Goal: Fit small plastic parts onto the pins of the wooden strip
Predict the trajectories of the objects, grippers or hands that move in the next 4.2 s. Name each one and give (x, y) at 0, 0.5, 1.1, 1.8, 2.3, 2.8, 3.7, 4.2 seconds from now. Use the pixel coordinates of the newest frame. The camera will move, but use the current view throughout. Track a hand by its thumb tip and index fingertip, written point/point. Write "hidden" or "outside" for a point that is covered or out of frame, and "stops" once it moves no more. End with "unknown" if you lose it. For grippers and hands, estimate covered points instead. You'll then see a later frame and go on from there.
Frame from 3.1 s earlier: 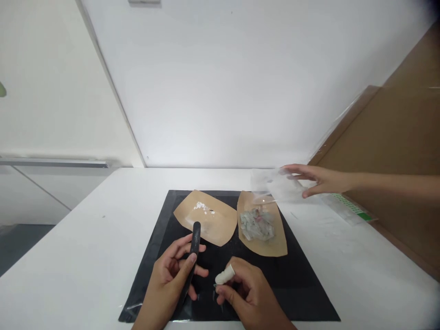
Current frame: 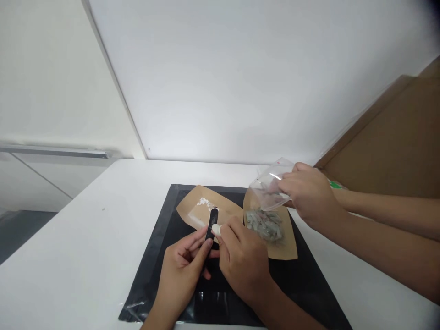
right hand: (223, 232)/(220, 243) (220, 233)/(215, 239) (224, 232)/(220, 246) (228, 223)/(230, 237) (221, 230)/(220, 245) (221, 231)/(222, 245) (220, 229)/(223, 244) (223, 227)/(224, 241)

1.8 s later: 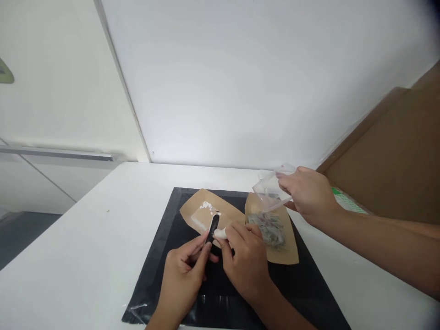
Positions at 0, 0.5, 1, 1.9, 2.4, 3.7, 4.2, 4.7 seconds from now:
right hand: (230, 226)/(233, 239) (223, 233)/(223, 247) (223, 233)/(224, 248) (223, 232)/(225, 247) (225, 229)/(226, 243) stops

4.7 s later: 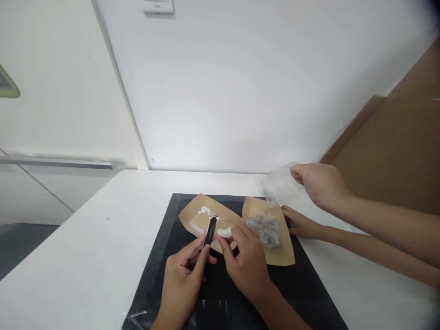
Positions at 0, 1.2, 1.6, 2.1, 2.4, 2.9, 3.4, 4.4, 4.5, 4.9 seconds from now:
black nail file: (208, 243) (210, 244) (215, 196) (219, 210) (220, 213) stops
left hand: (210, 247)/(206, 233) (212, 249)/(210, 233) (216, 201)/(219, 188) (220, 214)/(226, 204) (222, 218)/(227, 208) stops
right hand: (223, 234)/(227, 247) (226, 234)/(229, 245) (231, 234)/(233, 243) (235, 214)/(236, 227) (237, 216)/(240, 230) (238, 213)/(238, 227) (238, 210)/(238, 221) (255, 207)/(258, 212) (264, 208)/(262, 208) (267, 215)/(266, 218)

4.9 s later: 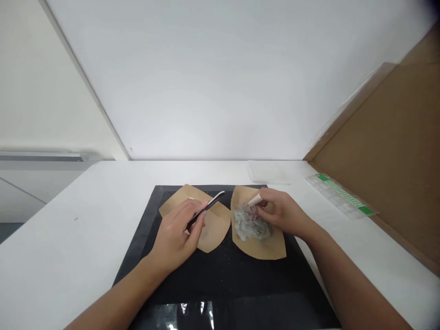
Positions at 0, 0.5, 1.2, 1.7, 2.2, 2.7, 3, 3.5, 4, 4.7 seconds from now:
right hand: (257, 205)/(256, 208) (259, 204)/(259, 202) (270, 204)/(268, 202) (261, 219)/(263, 216) (263, 222)/(261, 219) (268, 213)/(269, 213) (266, 202)/(276, 204) (266, 193)/(265, 204) (274, 187)/(277, 196) (269, 199)/(274, 196)

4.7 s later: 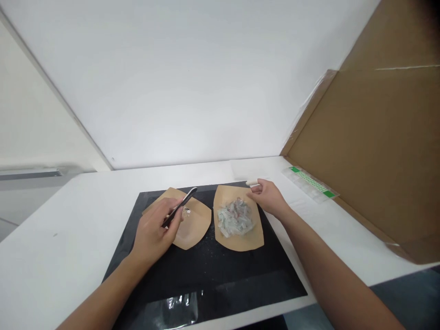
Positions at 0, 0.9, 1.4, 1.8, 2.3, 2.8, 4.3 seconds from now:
black nail file: (179, 206) (186, 207) (186, 203) (184, 216) stops
left hand: (181, 210)/(184, 202) (183, 211)/(188, 203) (181, 208)/(188, 203) (176, 206)/(186, 197) (170, 205)/(176, 191) (178, 209)/(176, 193) (185, 212)/(183, 201)
right hand: (247, 193)/(252, 190) (247, 179)/(257, 187) (255, 173)/(250, 183) (251, 176)/(245, 187) (243, 184)/(245, 190) unknown

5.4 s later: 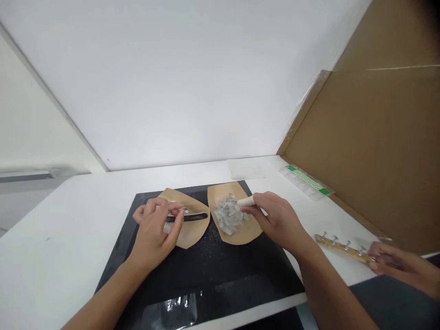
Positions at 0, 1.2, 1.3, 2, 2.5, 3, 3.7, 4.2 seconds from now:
wooden strip with metal pins: (347, 250) (325, 258) (315, 259) (233, 220) (217, 240) (215, 246) stops
brown paper tray of small plastic parts: (233, 214) (233, 214) (233, 214) (218, 194) stops
left hand: (180, 213)/(182, 208) (188, 223)/(177, 190) (190, 227)/(189, 196) (192, 234)/(197, 210) (209, 262)/(208, 246) (210, 253)/(206, 251) (207, 247)/(208, 249) (206, 246)/(207, 249)
right hand: (244, 208)/(251, 218) (315, 252)/(325, 247) (309, 254)/(320, 249) (236, 223)/(239, 215) (222, 253)/(225, 235) (218, 267)/(220, 238) (218, 264)/(222, 240) (216, 268)/(216, 237)

